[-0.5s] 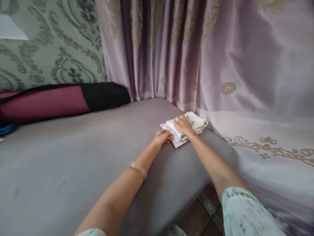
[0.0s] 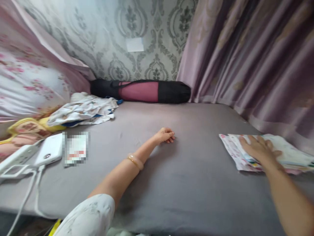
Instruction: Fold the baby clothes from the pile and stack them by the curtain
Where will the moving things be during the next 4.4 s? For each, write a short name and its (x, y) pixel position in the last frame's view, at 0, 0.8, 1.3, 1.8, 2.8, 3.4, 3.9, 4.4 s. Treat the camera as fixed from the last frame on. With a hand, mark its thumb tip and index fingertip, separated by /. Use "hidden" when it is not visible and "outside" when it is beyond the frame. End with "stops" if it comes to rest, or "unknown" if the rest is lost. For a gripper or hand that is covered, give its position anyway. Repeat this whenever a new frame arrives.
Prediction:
white baby shirt with lion print: (86, 109) (86, 109) (86, 109) (103, 109) (141, 109) (164, 111) (167, 132) (171, 135)
left hand: (174, 134)/(174, 136) (125, 128)/(125, 130) (67, 117)/(63, 113) unknown
right hand: (241, 137)/(246, 135) (159, 133)/(158, 128) (154, 134)/(154, 130) (154, 134)/(154, 130) (152, 128)/(148, 126) (152, 125)/(153, 115) (171, 111)/(172, 112) (179, 117)/(179, 117)

